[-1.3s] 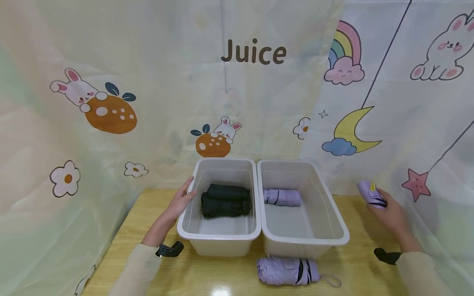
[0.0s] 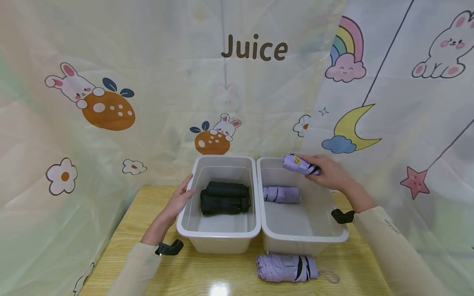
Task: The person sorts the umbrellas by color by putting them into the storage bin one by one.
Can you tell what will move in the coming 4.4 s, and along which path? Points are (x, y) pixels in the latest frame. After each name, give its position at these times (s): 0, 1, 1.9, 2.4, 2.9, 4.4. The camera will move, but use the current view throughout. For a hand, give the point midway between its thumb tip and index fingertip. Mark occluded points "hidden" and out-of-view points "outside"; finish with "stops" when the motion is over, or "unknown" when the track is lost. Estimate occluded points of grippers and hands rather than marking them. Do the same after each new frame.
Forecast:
purple folded umbrella with yellow tag: (301, 165) (279, 175) (276, 179) (276, 184) (276, 185) (284, 186)
right hand: (304, 167) (285, 175) (280, 178) (281, 183) (280, 181) outside

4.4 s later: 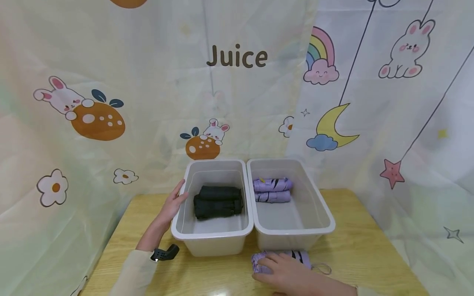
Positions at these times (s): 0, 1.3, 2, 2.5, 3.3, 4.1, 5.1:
purple folded umbrella with wrist loop: (281, 262) (270, 269) (278, 234) (276, 194) (272, 190) (272, 197) (272, 198)
right hand: (260, 290) (262, 271) (273, 234) (273, 197) (268, 192) (268, 199) (265, 200)

